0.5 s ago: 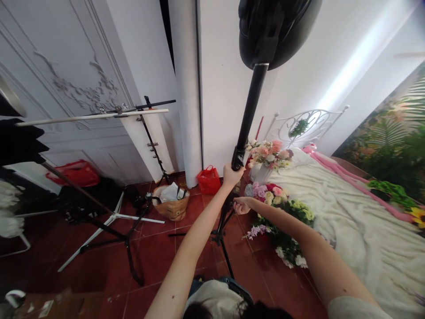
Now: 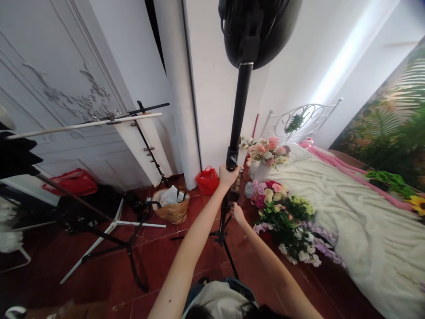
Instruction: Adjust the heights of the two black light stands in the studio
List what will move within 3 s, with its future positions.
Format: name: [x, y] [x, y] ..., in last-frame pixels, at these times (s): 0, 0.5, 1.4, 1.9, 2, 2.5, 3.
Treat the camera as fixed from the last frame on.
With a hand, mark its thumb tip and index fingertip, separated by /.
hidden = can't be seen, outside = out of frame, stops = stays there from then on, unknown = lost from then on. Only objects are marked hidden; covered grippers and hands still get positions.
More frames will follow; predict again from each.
black light stand with round reflector lamp: [233, 155] [232, 156] [234, 157] [233, 156] [233, 155] [232, 159] [229, 178]
left hand: [239, 165]/[240, 171] [239, 165]/[237, 172] [240, 165]/[236, 173] [240, 165]/[236, 173] [240, 165]/[236, 173] [239, 171]/[235, 177] [234, 196]/[231, 198]

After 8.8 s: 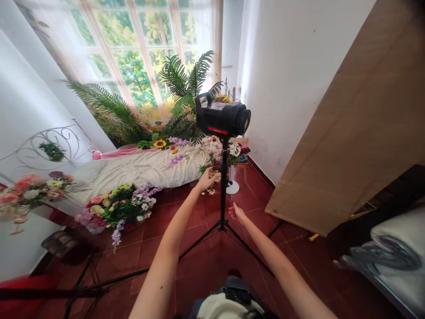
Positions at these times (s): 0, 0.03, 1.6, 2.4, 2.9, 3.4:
black light stand with boxy LED light (red label): [224, 161] [224, 161] [230, 156] [226, 155] [225, 155] [224, 132]
left hand: [220, 175]/[214, 169] [224, 168]/[218, 161] [235, 152]/[230, 152] [221, 152]/[224, 153] [231, 180]/[226, 175] [234, 169]/[231, 171]
right hand: [234, 203]/[231, 210] [234, 198]/[230, 204] [232, 178]/[239, 185] unknown

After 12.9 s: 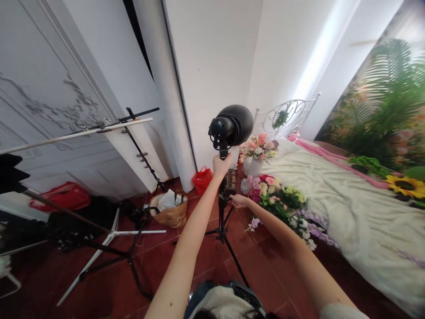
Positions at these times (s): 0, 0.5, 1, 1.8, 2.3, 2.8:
black light stand with round reflector lamp: [222, 177] [222, 176] [223, 171] [223, 152] [223, 156] [222, 156]
left hand: [231, 153]/[228, 162] [232, 161]/[230, 163] [213, 195]/[212, 191] [229, 191]/[225, 195] stops
right hand: [228, 196]/[230, 201] [223, 203]/[224, 198] [214, 190]/[218, 195] [212, 163]/[217, 166] [232, 196]/[229, 195] [230, 194]/[229, 197]

